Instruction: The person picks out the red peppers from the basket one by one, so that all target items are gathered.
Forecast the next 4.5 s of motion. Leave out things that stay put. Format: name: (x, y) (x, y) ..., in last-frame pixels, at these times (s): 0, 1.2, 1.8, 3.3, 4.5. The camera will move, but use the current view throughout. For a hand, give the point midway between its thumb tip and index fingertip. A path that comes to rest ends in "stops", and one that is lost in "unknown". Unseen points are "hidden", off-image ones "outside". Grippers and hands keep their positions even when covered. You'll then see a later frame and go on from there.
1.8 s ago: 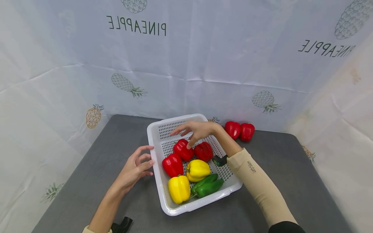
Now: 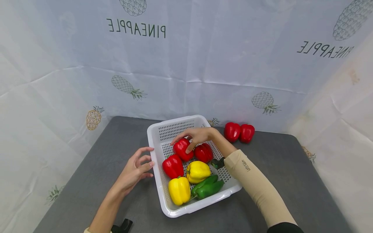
red bell pepper: (184, 150) (189, 139) (193, 138) (224, 123) (251, 126)
right hand: (177, 150) (186, 139) (191, 137) (225, 120) (253, 122)

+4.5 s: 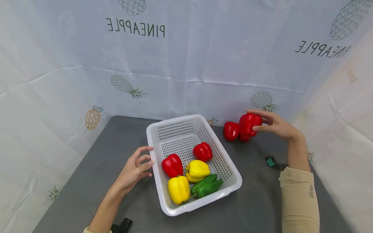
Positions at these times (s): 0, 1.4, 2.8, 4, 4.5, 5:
red bell pepper: (250, 125) (264, 134) (260, 136) stops
right hand: (252, 122) (265, 129) (261, 130) (264, 126) (266, 122) (259, 117)

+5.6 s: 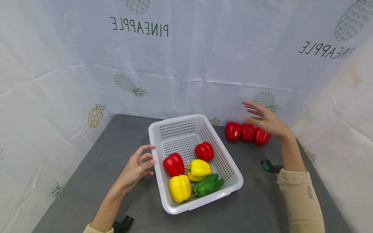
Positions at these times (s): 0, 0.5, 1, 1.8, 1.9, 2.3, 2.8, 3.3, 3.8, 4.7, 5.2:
red bell pepper: (174, 164) (174, 164) (174, 164) (174, 164) (174, 164) (174, 164) (174, 164) (174, 164) (174, 164) (174, 164) (175, 156)
right hand: (245, 112) (229, 112) (213, 115) (186, 130) (181, 133) (173, 143) (168, 154) (169, 160) (168, 164) (169, 165) (171, 155)

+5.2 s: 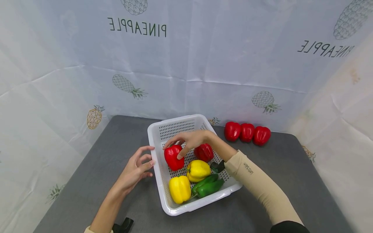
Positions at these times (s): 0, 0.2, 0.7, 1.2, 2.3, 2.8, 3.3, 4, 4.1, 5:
red bell pepper: (174, 157) (176, 155) (183, 144) (191, 143) (215, 132) (228, 129) (234, 133) (234, 146) (234, 146) (233, 151)
right hand: (170, 156) (172, 153) (181, 142) (189, 140) (217, 129) (230, 125) (235, 130) (235, 143) (234, 144) (232, 148)

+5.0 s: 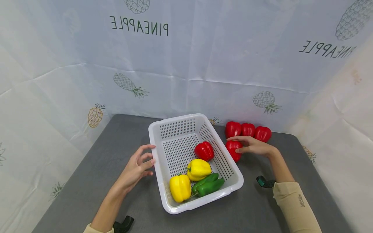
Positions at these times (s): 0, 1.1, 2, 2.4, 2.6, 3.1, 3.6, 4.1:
right hand: (233, 148) (234, 146) (236, 145) (240, 142) (239, 141) (235, 135) (223, 132) (213, 130)

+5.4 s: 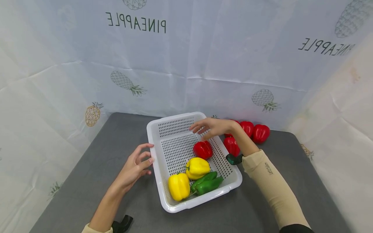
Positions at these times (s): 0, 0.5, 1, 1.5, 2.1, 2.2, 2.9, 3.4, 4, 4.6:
red bell pepper: (203, 150) (203, 150) (202, 150) (199, 150) (199, 149) (199, 149) (194, 150) (192, 150) stops
right hand: (195, 137) (192, 141) (190, 141) (185, 140) (189, 143) (189, 144) (187, 148) (187, 150) stops

